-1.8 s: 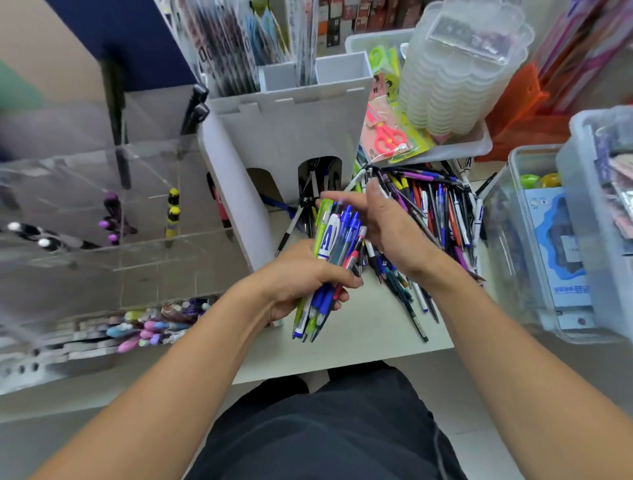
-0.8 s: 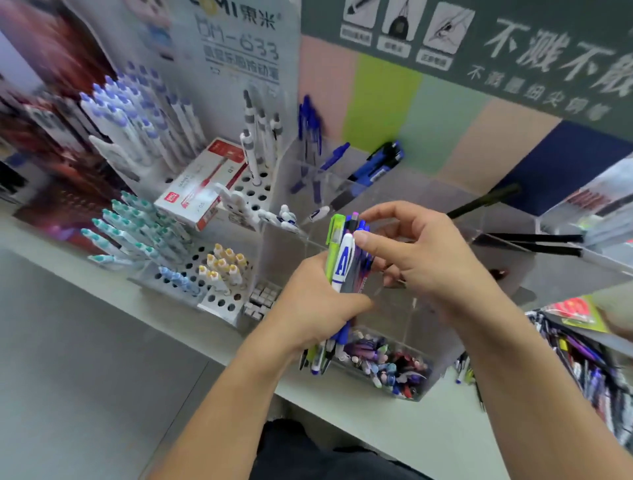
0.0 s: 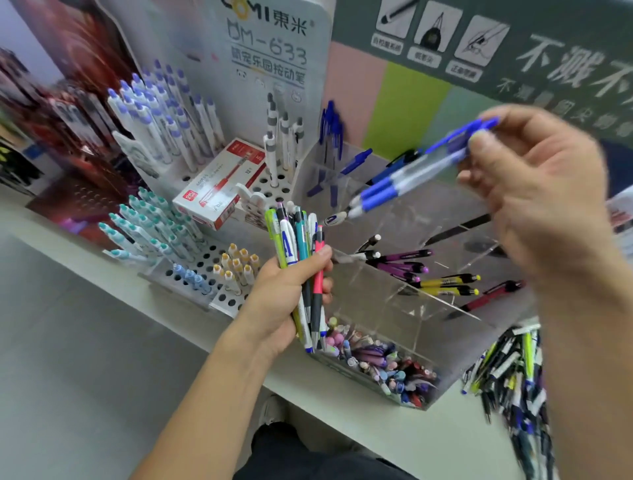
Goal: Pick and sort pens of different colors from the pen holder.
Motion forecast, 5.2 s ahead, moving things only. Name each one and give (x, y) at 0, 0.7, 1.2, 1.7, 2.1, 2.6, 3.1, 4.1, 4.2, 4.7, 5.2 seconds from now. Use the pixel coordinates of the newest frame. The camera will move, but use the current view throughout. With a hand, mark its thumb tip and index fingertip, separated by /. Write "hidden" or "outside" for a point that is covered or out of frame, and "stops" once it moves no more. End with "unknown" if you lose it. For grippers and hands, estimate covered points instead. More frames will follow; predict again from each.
bunch of assorted colored pens: (302, 275) (286, 285) (287, 293) (319, 318) (325, 313) (306, 308) (277, 315) (370, 318) (383, 311) (436, 335) (370, 328)
bunch of blue clear-barrel pens: (420, 168) (361, 135) (321, 157) stops
white pen with blue clip: hidden hidden hidden (343, 286) (433, 246) (350, 270) (312, 202) hidden hidden hidden hidden
white pen with blue clip: (296, 272) (275, 280) (278, 288) (312, 303) (325, 307) (330, 263) (309, 207) hidden hidden hidden hidden
lime green pen: hidden hidden hidden (335, 290) hidden hidden hidden (476, 276) (462, 328) (470, 368) (577, 295)
lime green pen: (283, 267) (266, 280) (265, 289) (302, 305) (318, 299) (300, 299) (257, 314) (365, 313) (383, 304) (463, 340) outside
teal pen with black grip: (303, 255) (286, 261) (286, 272) (326, 297) (341, 282) (313, 285) (282, 288) (382, 308) (393, 307) (387, 308) (381, 310)
pair of pink pens with black grips: (318, 277) (301, 290) (304, 300) (330, 344) (317, 337) (303, 329) (289, 321) hidden hidden hidden (387, 322)
purple pen with black grip: hidden hidden hidden hidden hidden hidden (270, 290) (375, 298) (387, 298) (379, 302) (370, 307)
left hand: (335, 252)/(331, 250) (319, 262)/(317, 258) (325, 275)/(316, 265) (360, 321)/(353, 313) (356, 307)/(345, 293) (333, 318)/(325, 287) (320, 308)/(312, 281) (410, 333)/(389, 312) (412, 333)/(395, 305) (463, 369)/(456, 335) (415, 337)/(392, 311)
right hand: (469, 137)/(476, 120) (387, 115)/(381, 99) (326, 140)/(326, 131) (345, 271)/(342, 279) (456, 164)/(444, 167) (347, 216)/(351, 224) (308, 197)/(315, 196) (511, 208)/(497, 212) (447, 254)/(440, 241) (482, 312)/(485, 319) outside

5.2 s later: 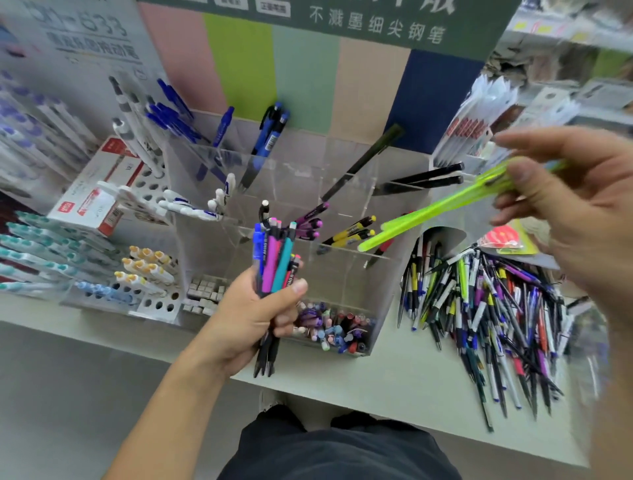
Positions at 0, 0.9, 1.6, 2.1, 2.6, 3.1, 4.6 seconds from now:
bunch of assorted colored pens: (273, 292) (177, 332) (284, 299) (212, 311) (195, 317) (221, 307) (285, 293)
lime green pen: (435, 210) (221, 263) (227, 255) stops
lime green pen: (450, 200) hidden (222, 275) stops
teal pen with black grip: (281, 272) (181, 307) (327, 252) (283, 260) (255, 278) (253, 267) (253, 267)
yellow pen with black grip: hidden hidden (308, 295) (231, 324) (223, 326) (292, 272) hidden
pair of pink pens with black grips: (289, 282) (221, 330) (299, 279) (229, 304) (221, 303) (246, 296) (306, 283)
purple pen with black grip: (269, 272) (176, 307) (284, 279) (204, 297) (186, 306) (216, 292) (279, 279)
blue clear-barrel pen: (258, 262) (156, 302) (276, 264) (187, 284) (166, 295) (199, 280) (263, 266)
left hand: (311, 289)/(299, 271) (210, 318)/(205, 310) (331, 320)/(308, 300) (235, 289)/(249, 277) (220, 303)/(224, 282) (249, 292)/(247, 280) (319, 294)/(317, 274)
right hand: (515, 150)/(501, 129) (226, 269)/(218, 250) (357, 224)/(349, 226) (300, 253)/(296, 241) (269, 273)/(263, 254) (311, 227)/(306, 238) (328, 240)/(327, 237)

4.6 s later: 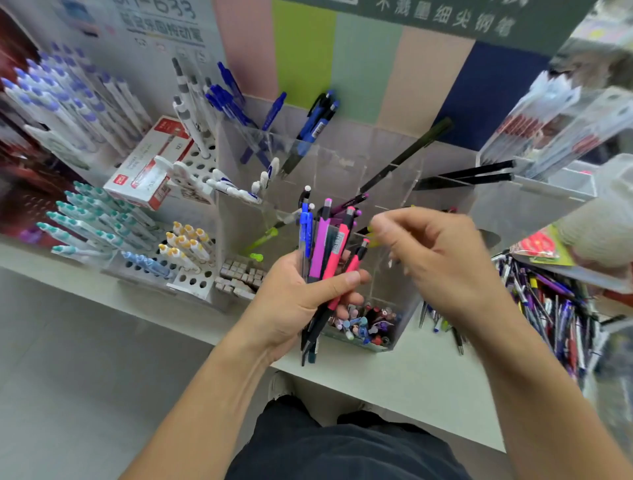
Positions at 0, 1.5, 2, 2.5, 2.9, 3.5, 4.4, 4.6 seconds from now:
bunch of assorted colored pens: (324, 275) (299, 266) (288, 283) (297, 233) (204, 212) (210, 209) hidden hidden
purple pen with black grip: (318, 262) (303, 268) (351, 199) (347, 203) stops
blue clear-barrel pen: (305, 247) (294, 259) (279, 256) (291, 226) (266, 57) (230, 100) (239, 109) (239, 109)
teal pen with black grip: hidden hidden (287, 291) (304, 231) (199, 208) (206, 211) (309, 258) (321, 280)
dark pen with gray-blue cap: hidden hidden (298, 285) (313, 233) (209, 214) (215, 203) (318, 250) (303, 257)
left hand: (359, 278)/(355, 260) (317, 283)/(298, 273) (297, 257)/(307, 251) (306, 236)/(302, 244) (221, 176)/(227, 180) (212, 191)/(217, 166) (317, 274)/(311, 256) (334, 296)/(331, 274)
right hand: (371, 226)/(369, 225) (317, 242)/(322, 252) (373, 180)/(373, 180) (289, 189)/(296, 197) (277, 26)/(280, 23) (238, 77)/(220, 68) (328, 247)/(327, 231) (333, 268)/(330, 261)

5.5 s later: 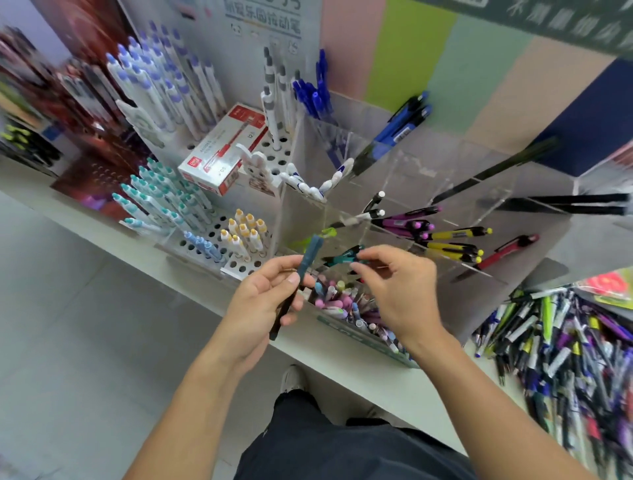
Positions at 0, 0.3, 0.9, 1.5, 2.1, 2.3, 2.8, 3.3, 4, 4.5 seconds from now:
teal pen with black grip: (341, 260) (352, 267) stops
dark pen with gray-blue cap: (295, 287) (342, 268) (482, 319) hidden hidden hidden hidden hidden hidden hidden
left hand: (295, 280)/(305, 260) (350, 268)/(355, 248) (434, 293)/(432, 291) (585, 381)/(559, 339) (498, 308)/(463, 291) (504, 314)/(475, 302) (474, 311)/(479, 307) (449, 331)/(436, 303) (459, 330)/(444, 302) (490, 338)/(454, 306)
right hand: (355, 264)/(356, 255) (380, 264)/(375, 239) (486, 321)/(492, 315) (575, 397)/(590, 408) (534, 415)/(559, 431) (538, 395)/(560, 408) (517, 308)/(510, 286) (477, 287)/(489, 262) (487, 308)/(498, 283) (503, 364)/(515, 368)

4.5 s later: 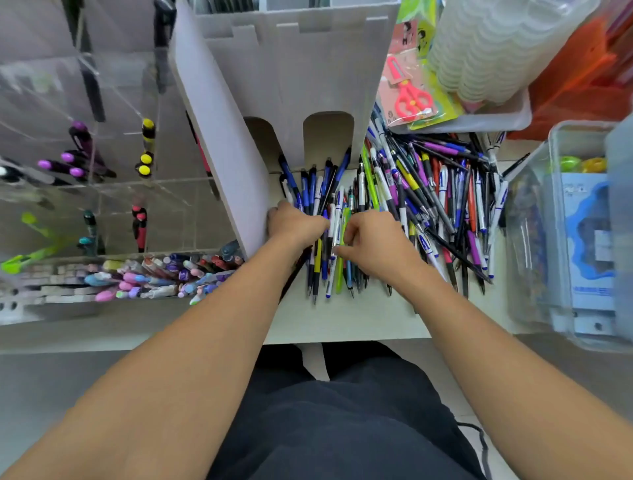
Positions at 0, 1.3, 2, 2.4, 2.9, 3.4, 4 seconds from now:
bunch of blue, white, yellow and red pens: (315, 233) (310, 231) (304, 218) (305, 219) (298, 183) (303, 181) (327, 234)
white pen with blue clip: hidden hidden hidden hidden (300, 178) (307, 202) (324, 238)
left hand: (328, 224)/(293, 209) (331, 202)/(302, 200) (309, 207)/(298, 201) (312, 205)/(300, 203) (312, 176)/(298, 169) (318, 182)/(306, 173) (357, 207)/(340, 204)
right hand: (337, 245)/(349, 243) (335, 247)/(349, 252) (341, 263)/(353, 270) (337, 273)/(350, 265) (360, 284)/(359, 285) (360, 278)/(382, 290) (339, 249)/(368, 258)

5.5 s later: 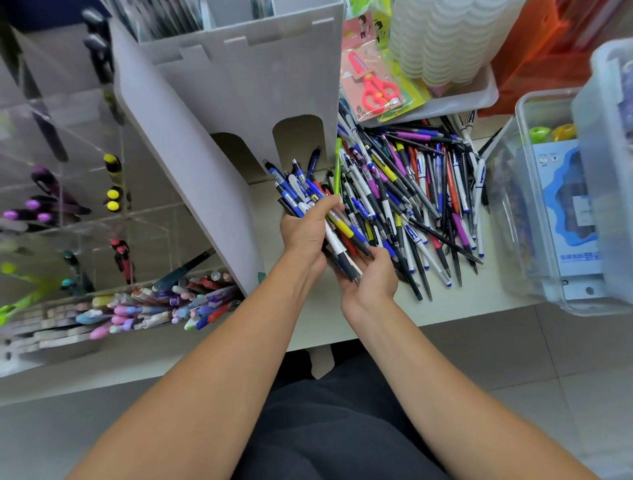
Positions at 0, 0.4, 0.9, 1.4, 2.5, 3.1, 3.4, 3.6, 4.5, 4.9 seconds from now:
bunch of blue, white, yellow and red pens: (321, 220) (308, 213) (323, 248) (303, 212) outside outside outside outside (21, 323) (37, 319)
white pen with blue clip: (316, 218) (307, 229) (295, 296) (272, 300) outside outside outside outside outside outside
left hand: (342, 204)/(331, 209) (329, 209)/(325, 205) (348, 254)/(341, 239) (342, 203)/(334, 191) outside outside outside outside (60, 303)/(40, 255) (69, 301)/(43, 243)
right hand: (363, 252)/(350, 246) (381, 203)/(364, 201) (334, 149)/(317, 191) (393, 93)/(347, 126) outside outside outside outside outside outside

